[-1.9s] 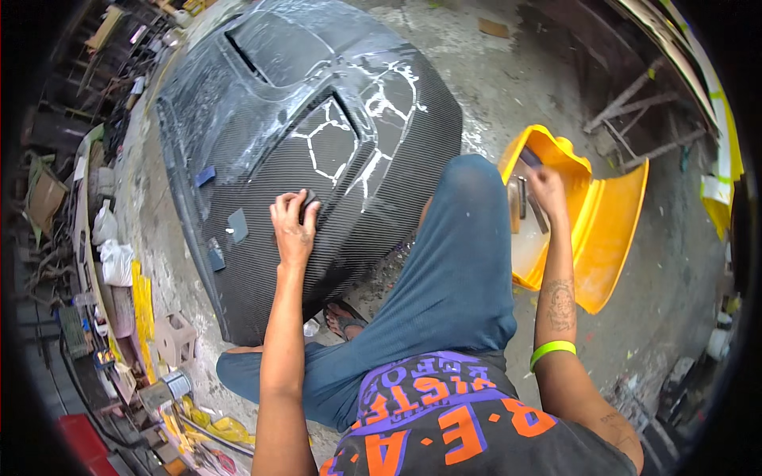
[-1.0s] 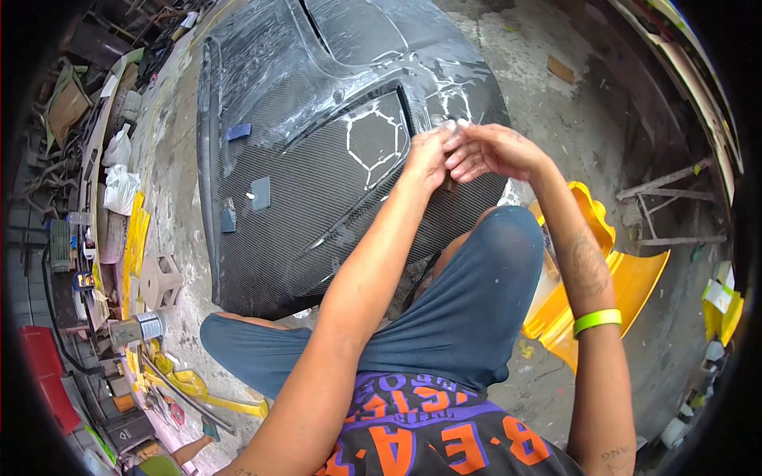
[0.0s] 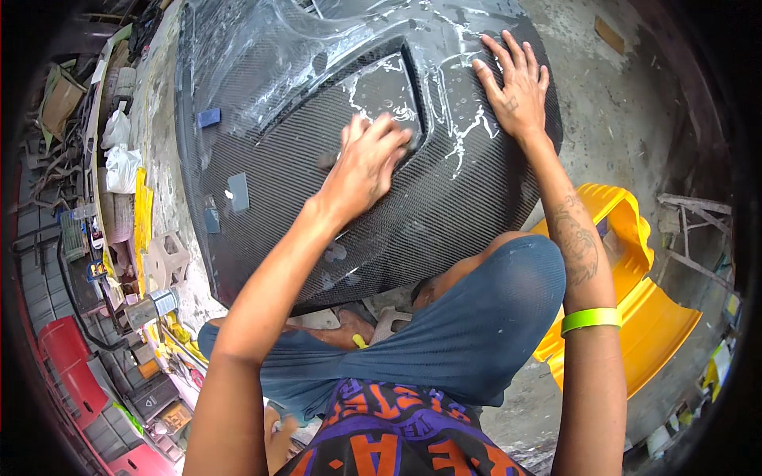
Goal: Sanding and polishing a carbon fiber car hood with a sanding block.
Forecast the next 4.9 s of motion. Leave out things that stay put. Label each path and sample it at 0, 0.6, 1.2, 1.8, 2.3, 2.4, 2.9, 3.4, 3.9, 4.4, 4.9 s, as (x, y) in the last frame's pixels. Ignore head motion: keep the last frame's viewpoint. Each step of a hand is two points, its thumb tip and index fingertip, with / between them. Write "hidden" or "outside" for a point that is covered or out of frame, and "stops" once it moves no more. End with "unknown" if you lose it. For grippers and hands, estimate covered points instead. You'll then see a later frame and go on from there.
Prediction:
dark brown sanding block: (355, 155) (354, 147) (360, 127) (361, 135) (359, 145) (365, 146) (360, 119) (365, 126) (371, 66) (358, 115) (363, 88)
left hand: (399, 153)/(409, 134) (401, 141)/(413, 127) (405, 103)/(415, 93) (404, 111)/(410, 96) (403, 140)/(410, 122) (408, 150)/(418, 133) (408, 115)/(416, 103) (397, 98)/(404, 83) (397, 76)/(406, 67) (393, 87)/(400, 78) (390, 80)/(396, 70)
right hand: (475, 68)/(487, 37) (477, 66)/(489, 37) (476, 64)/(486, 35) (479, 64)/(487, 34) (489, 67)/(494, 37) (494, 67)/(495, 38) (487, 67)/(494, 40) (479, 64)/(492, 41) stops

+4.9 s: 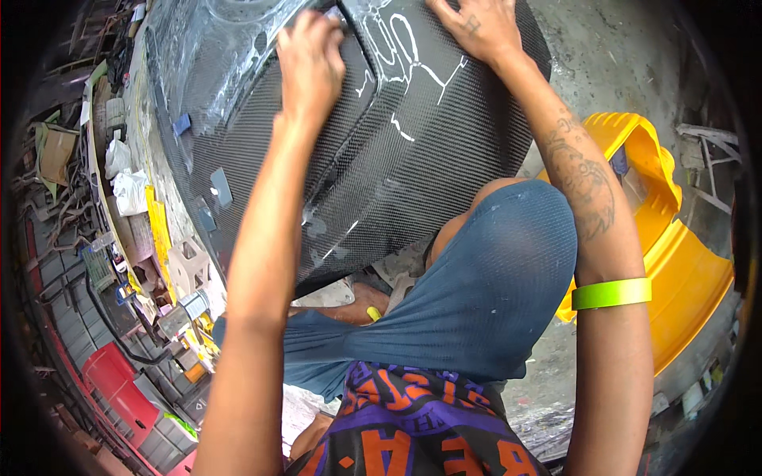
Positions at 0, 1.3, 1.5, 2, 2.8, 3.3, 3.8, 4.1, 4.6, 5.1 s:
dark brown sanding block: (310, 54) (313, 79) (307, 42) (309, 68) (313, 76) (307, 39) (331, 80) (326, 90) (309, 54) (322, 86)
left hand: (336, 37)/(340, 25) (339, 49)/(350, 37) (336, 33)/(344, 20) (342, 42)/(348, 30) (332, 49)/(342, 39) (339, 37)/(343, 26) (348, 53)/(353, 39) (354, 56)/(355, 39) (348, 42)/(344, 24) (357, 52)/(361, 36)

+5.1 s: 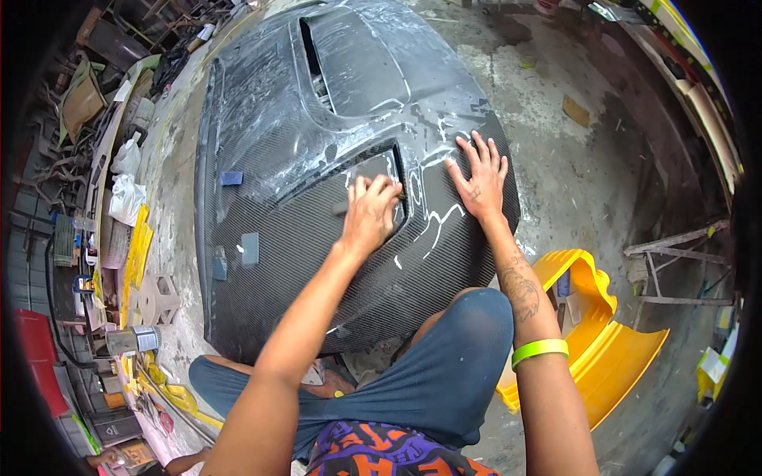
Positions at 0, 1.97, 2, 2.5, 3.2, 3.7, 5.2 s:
dark brown sanding block: (361, 203) (364, 197) (364, 183) (366, 183) (356, 170) (356, 167) (361, 177)
left hand: (392, 187)/(399, 176) (387, 186)/(392, 177) (387, 184)/(391, 176) (388, 186)/(394, 176) (380, 165)/(387, 154) (381, 166)/(388, 158) (391, 171)/(395, 160)

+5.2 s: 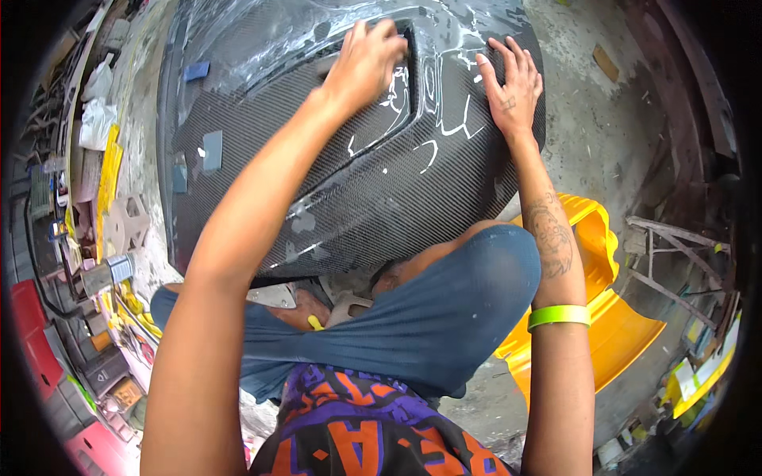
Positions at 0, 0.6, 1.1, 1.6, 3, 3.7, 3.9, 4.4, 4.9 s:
dark brown sanding block: (357, 63) (203, 201) (192, 210) (211, 196) (155, 199) (396, 222) (459, 230) (550, 243) (536, 251)
dark worn sandpaper piece: (180, 176) (180, 176) (180, 176) (180, 176) (174, 172) (554, 272) hidden hidden hidden
small white soap piece: (201, 152) (201, 152) (201, 152) (201, 152) (201, 152) (201, 152) (201, 152) (208, 146) (218, 129)
left hand: (397, 60)/(404, 48) (208, 203)/(209, 185) (201, 213)/(200, 195) (197, 185)/(207, 173) (169, 203)/(156, 193) (232, 216)/(218, 175) (530, 318)/(569, 270) (201, 134)/(199, 128) (221, 131)/(214, 127)

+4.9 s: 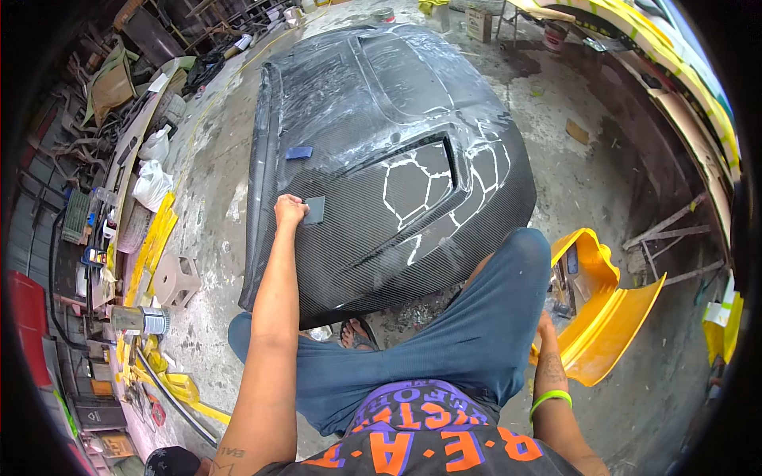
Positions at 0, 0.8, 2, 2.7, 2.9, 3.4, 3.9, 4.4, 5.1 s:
dark brown sanding block: (555, 298) (539, 316) hidden hidden hidden hidden hidden hidden hidden
gray square sandpaper sheet: (314, 209) hidden (316, 204) (431, 179) (371, 202) (424, 206) (432, 152) (406, 171) (440, 202)
small white soap piece: (302, 205) (415, 162) hidden hidden hidden hidden hidden hidden hidden
left hand: (303, 208)/(297, 204) (404, 155)/(408, 145) (321, 210)/(304, 209) (427, 173)/(427, 169) (366, 194)/(369, 191) (414, 194)/(419, 193) (418, 145)/(421, 144) (392, 166)/(398, 164) (442, 207)/(445, 190)
right hand: (525, 310)/(526, 316) (516, 307)/(520, 310) (535, 312)/(525, 315) (528, 211)/(517, 217) (546, 292)/(542, 300) (563, 277)/(555, 276) (447, 172)/(460, 150) (440, 223)/(446, 190) (479, 187)/(484, 162)

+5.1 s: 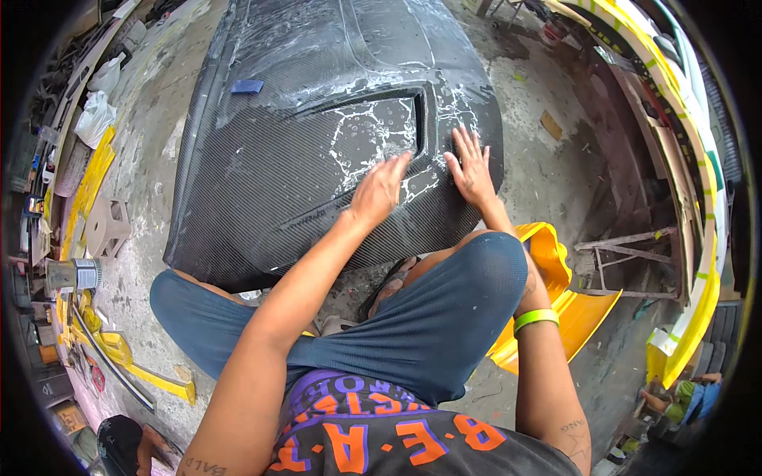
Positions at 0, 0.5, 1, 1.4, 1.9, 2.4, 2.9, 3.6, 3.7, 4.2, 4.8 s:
gray square sandpaper sheet: (398, 164) (406, 156) (349, 183) (410, 152) (419, 124) (419, 128) (418, 108) (401, 109) (397, 135) (405, 104) (407, 103)
left hand: (400, 170)/(406, 151) (400, 173)/(405, 153) (348, 191)/(368, 168) (417, 174)/(419, 147) (439, 145)/(427, 125) (439, 136)/(427, 114) (438, 127)/(427, 108) (412, 140)/(412, 118) (408, 151)/(411, 129) (407, 139)/(413, 113) (407, 136)/(412, 111)
right hand: (445, 156)/(455, 130) (434, 132)/(440, 108) (439, 131)/(443, 110) (440, 131)/(443, 109) (440, 131)/(443, 109) (448, 127)/(447, 107) (446, 128)/(447, 108) (440, 129)/(443, 109) stops

